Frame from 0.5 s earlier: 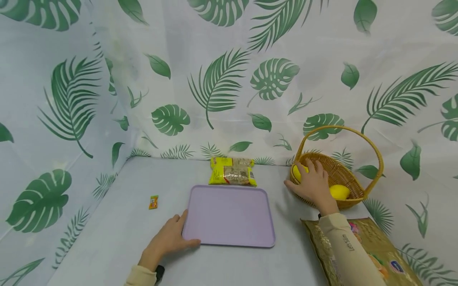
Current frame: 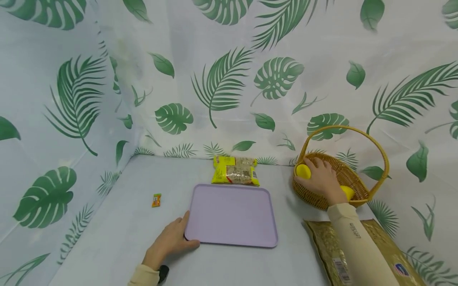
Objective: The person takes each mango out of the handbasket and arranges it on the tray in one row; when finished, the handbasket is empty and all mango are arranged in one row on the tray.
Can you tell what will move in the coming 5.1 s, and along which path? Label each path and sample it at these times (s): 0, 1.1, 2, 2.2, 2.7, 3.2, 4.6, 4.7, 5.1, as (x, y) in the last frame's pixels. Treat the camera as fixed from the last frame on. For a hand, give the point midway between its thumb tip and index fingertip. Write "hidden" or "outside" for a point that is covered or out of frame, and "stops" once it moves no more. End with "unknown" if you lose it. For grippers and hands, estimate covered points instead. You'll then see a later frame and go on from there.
yellow mango: (306, 172) (305, 174) (307, 174) (306, 173) (299, 174) (278, 179) (219, 188) (217, 188) (209, 194)
right hand: (306, 167) (308, 175) (309, 171) (308, 170) (302, 169) (281, 174) (225, 186) (222, 187) (214, 187)

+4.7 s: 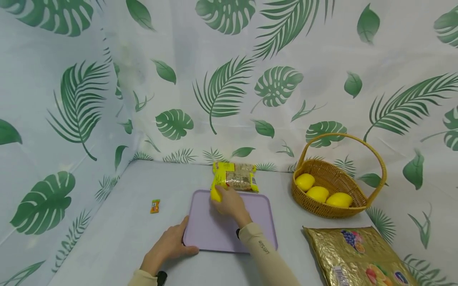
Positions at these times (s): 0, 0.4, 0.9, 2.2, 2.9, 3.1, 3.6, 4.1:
yellow mango: (217, 194) (209, 200) (200, 200) stops
right hand: (222, 192) (214, 193) (206, 191) (219, 185) (253, 181) (265, 180) (284, 177) (300, 176)

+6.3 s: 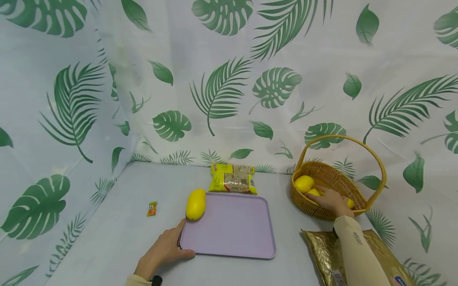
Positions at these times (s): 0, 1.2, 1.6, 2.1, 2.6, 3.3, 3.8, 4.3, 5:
yellow mango: (313, 194) (316, 192) (315, 190) (311, 187) (297, 186) (266, 189) (241, 196) (224, 205) (215, 207)
right hand: (318, 189) (322, 186) (321, 183) (316, 180) (303, 178) (270, 184) (245, 190) (228, 201) (218, 203)

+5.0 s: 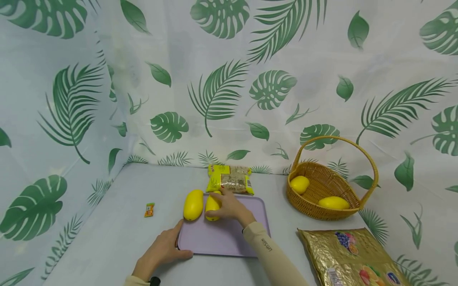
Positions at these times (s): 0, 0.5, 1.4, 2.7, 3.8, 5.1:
right hand: (216, 203) (219, 199) (271, 181) (304, 172) (302, 182) (303, 176)

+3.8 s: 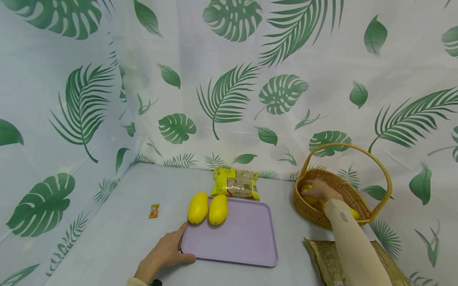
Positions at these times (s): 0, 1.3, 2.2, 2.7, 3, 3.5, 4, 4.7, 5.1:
yellow mango: (308, 191) (310, 187) (283, 194) (261, 198) (249, 203) (239, 206) (237, 208) (237, 212) (240, 212)
right hand: (309, 188) (312, 183) (286, 191) (264, 196) (254, 201) (243, 203) (241, 205) (241, 209) (245, 207)

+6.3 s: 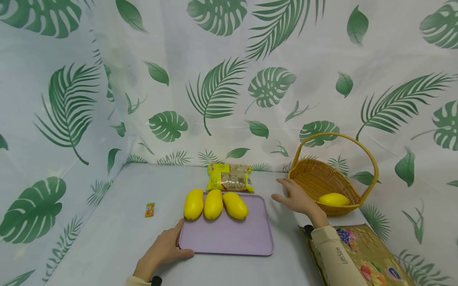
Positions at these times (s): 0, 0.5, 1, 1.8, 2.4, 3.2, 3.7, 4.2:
yellow mango: (334, 199) (334, 199) (334, 199) (328, 199) (327, 195) (322, 195) (318, 187) (296, 185)
right hand: (282, 187) (314, 180) (326, 183) (332, 186) (328, 187) (325, 187) (321, 178) (300, 177)

